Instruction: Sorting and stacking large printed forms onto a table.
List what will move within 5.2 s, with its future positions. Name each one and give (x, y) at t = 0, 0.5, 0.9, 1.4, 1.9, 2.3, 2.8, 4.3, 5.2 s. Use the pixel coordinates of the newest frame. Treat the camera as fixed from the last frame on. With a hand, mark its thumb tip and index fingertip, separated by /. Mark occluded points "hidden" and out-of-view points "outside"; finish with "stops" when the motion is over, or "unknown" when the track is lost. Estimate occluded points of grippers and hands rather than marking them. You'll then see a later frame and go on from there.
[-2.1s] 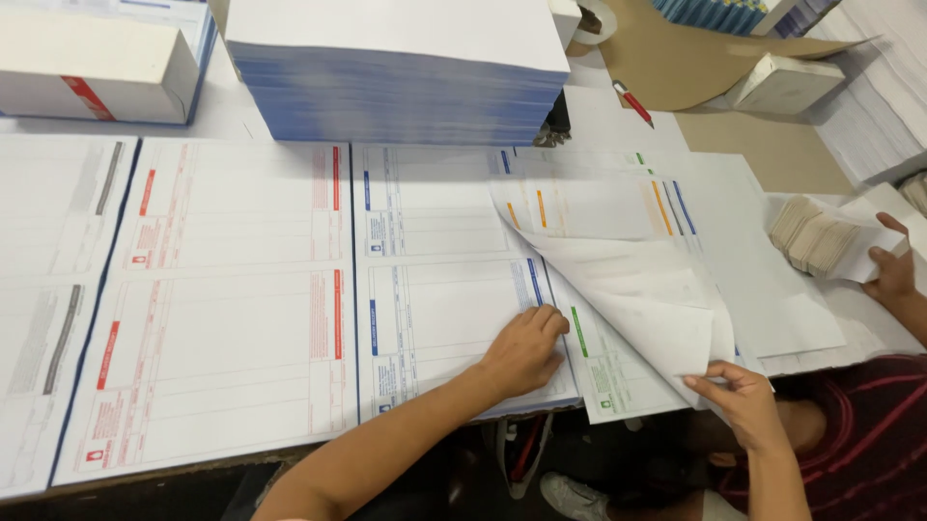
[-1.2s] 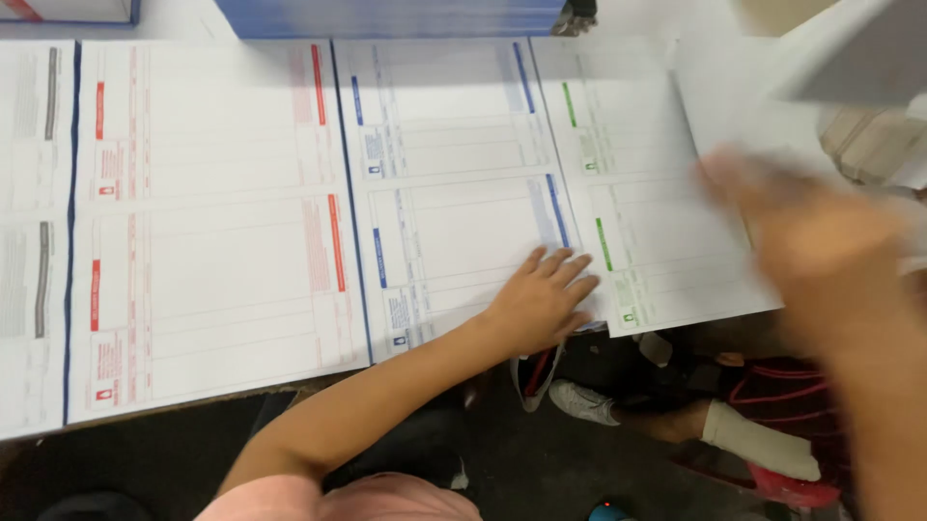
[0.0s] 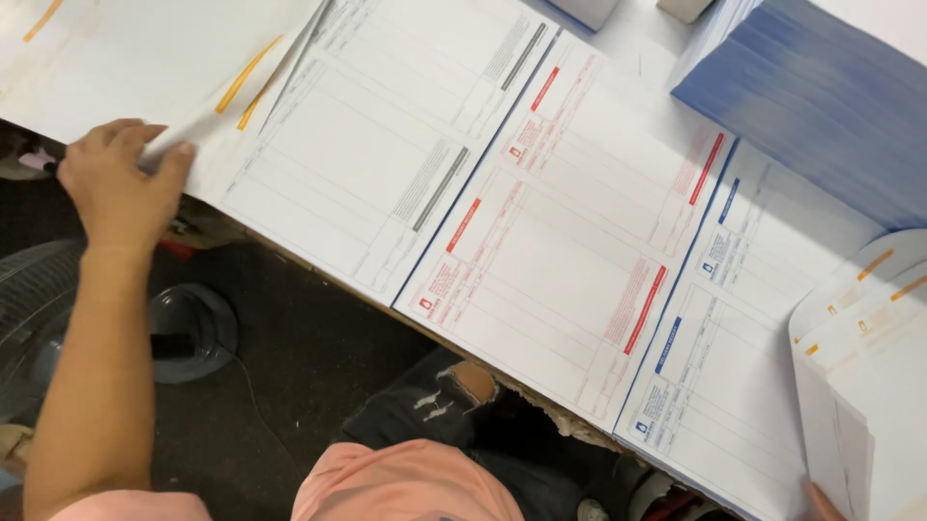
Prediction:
sheaf of collated printed forms: (876, 369) (895, 381) (912, 405) outside (926, 442) (915, 415) (907, 416) outside outside
orange-printed form set: (130, 65) (167, 41) (207, 43) (262, 45) (276, 96) (288, 92) (318, 106) (554, 226) (630, 260)
left hand: (184, 153)/(158, 135) (175, 140)/(153, 103) unknown
right hand: (843, 479)/(832, 460) (835, 486)/(824, 461) (822, 520)/(816, 489) outside/(820, 500) outside/(812, 504) outside/(824, 514) outside/(817, 504) outside outside

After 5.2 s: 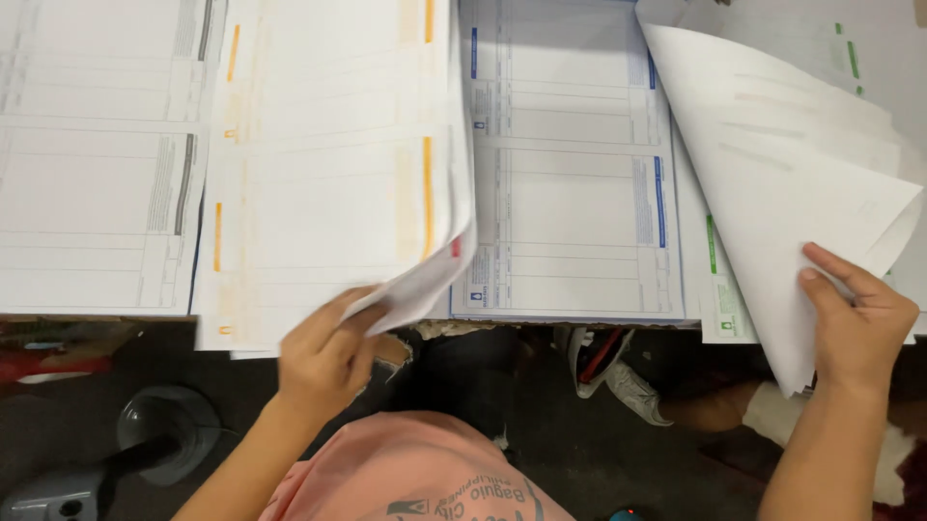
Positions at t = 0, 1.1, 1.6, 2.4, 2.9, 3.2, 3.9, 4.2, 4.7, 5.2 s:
sheaf of collated printed forms: (782, 174) (827, 207) (824, 203) outside (777, 222) (775, 209) (807, 190) (796, 194) (859, 198) hidden
orange-printed form set: (330, 159) (537, 175) (541, 174) (609, 188) hidden hidden hidden hidden hidden hidden
left hand: (371, 321)/(377, 305) (597, 297)/(593, 298) (602, 285)/(591, 283) (640, 343)/(706, 320) (734, 334)/(761, 317) (696, 311)/(701, 294) (751, 310)/(747, 300) (737, 276)/(741, 245) (712, 295)/(728, 249) (715, 300)/(725, 243)
right hand: (802, 278)/(812, 254) (894, 263)/(900, 234) (900, 261)/(908, 237) outside (822, 344)/(806, 375) (775, 346)/(785, 356) (809, 340)/(810, 336) (824, 324)/(831, 315) outside unknown

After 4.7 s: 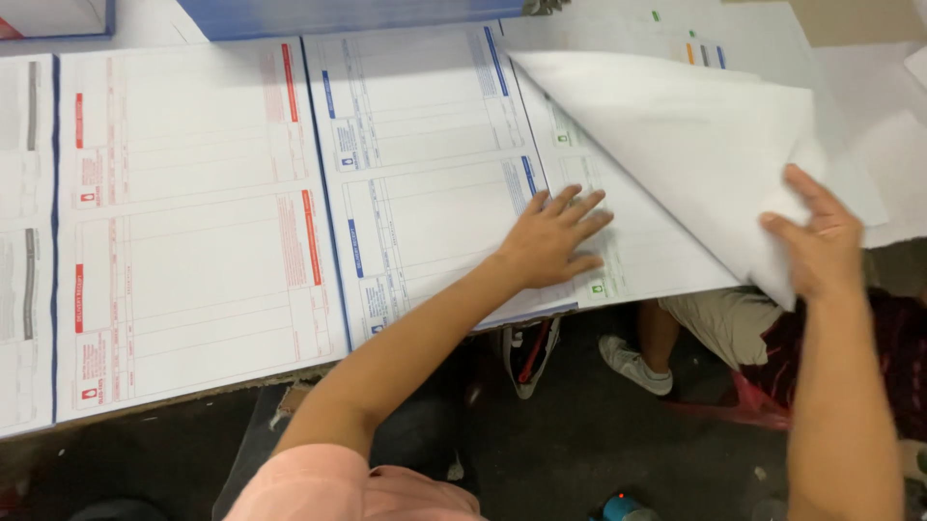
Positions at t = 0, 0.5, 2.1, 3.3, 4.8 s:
sheaf of collated printed forms: (695, 145) hidden (418, 120) (130, 133) (280, 256)
left hand: (600, 260)/(604, 214) (605, 263)/(603, 210) (150, 165)/(186, 141) outside (149, 263)/(125, 205)

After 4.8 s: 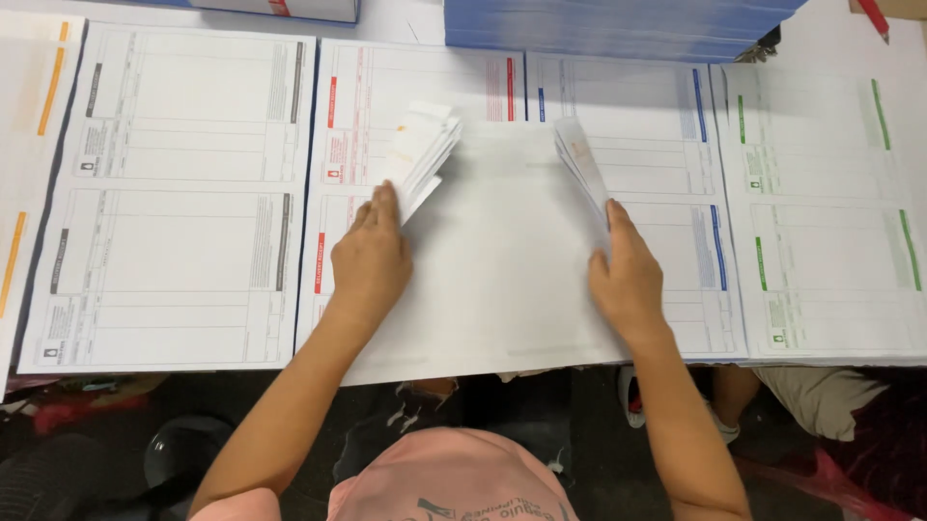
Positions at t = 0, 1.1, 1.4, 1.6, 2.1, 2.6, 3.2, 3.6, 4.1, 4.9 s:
sheaf of collated printed forms: (492, 253) (522, 158) (507, 129) (520, 122) (503, 128) (498, 238) (520, 168) (517, 179) (524, 146) (494, 243)
left hand: (379, 236)/(375, 179) (233, 103)/(207, 10) (238, 85)/outside (286, 109)/(266, 83) (304, 125)/(311, 121) (368, 219)/(369, 168) (268, 191)/(280, 218) (282, 186)/(291, 210) (312, 160)/(317, 149) (387, 159)/(406, 175)
right hand: (612, 242)/(618, 200) (835, 163)/(864, 99) (817, 149)/(863, 116) (735, 162)/(767, 133) (706, 221)/(702, 214) (611, 243)/(628, 198) (746, 290)/(759, 274) (759, 293)/(788, 262) (649, 287)/(688, 259) (555, 356)/(549, 339)

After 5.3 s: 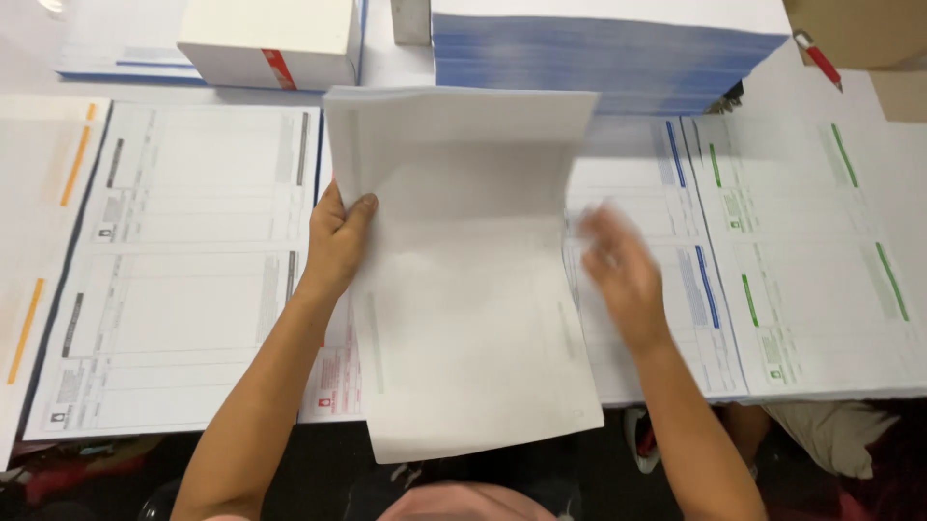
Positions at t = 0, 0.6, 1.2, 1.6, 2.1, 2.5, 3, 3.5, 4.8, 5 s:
sheaf of collated printed forms: (471, 268) (473, 252) (523, 197) (511, 139) (580, 122) (502, 144) (494, 275) (508, 263) (918, 284) outside
left hand: (372, 190)/(370, 161) (357, 172)/(350, 147) (80, 282)/(49, 203) (173, 286)/(157, 205) unknown
right hand: (586, 259)/(584, 228) (560, 155)/(558, 146) (896, 274)/(889, 201) (750, 259)/(753, 207) (620, 312)/(654, 265) (600, 306)/(612, 291) (752, 331)/(761, 310) (729, 311)/(734, 291) outside outside

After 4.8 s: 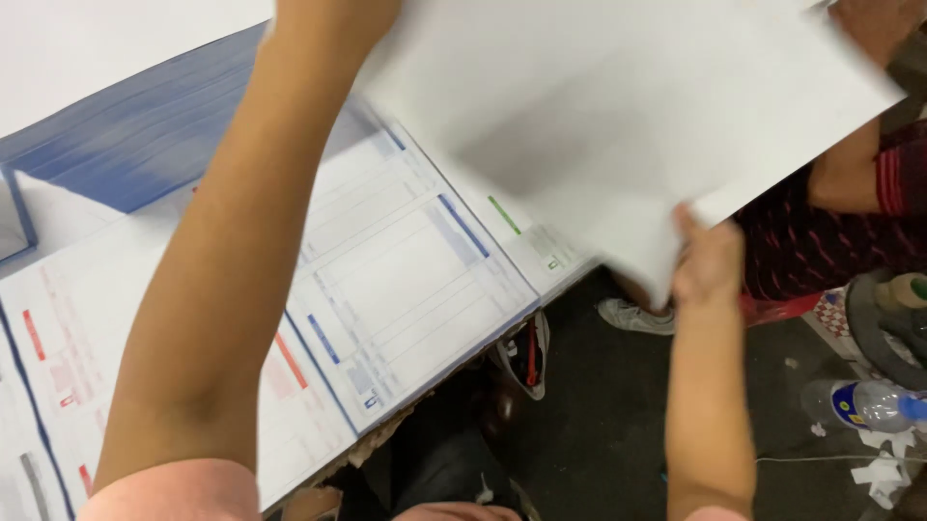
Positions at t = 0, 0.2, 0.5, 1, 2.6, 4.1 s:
sheaf of collated printed forms: (623, 109) (783, 30) (709, 66) (660, 75) hidden (540, 157)
right hand: (680, 204)/(679, 188) (803, 84)/(791, 75) (737, 143)/(740, 139) (709, 149)/(718, 153) unknown

